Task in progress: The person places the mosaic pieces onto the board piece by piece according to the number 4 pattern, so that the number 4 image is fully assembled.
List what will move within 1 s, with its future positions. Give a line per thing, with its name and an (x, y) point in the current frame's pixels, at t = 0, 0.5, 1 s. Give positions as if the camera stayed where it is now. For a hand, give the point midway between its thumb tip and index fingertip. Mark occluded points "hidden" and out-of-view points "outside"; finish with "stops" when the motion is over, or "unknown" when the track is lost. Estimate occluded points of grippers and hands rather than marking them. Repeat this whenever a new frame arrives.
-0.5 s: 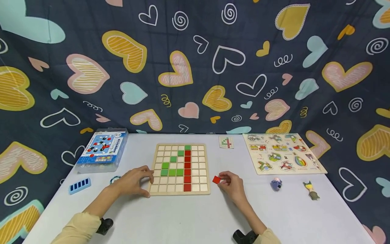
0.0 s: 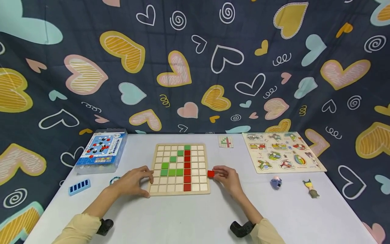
red square mosaic tile: (211, 174) (201, 172) (195, 172)
right hand: (211, 173) (201, 171) (196, 169)

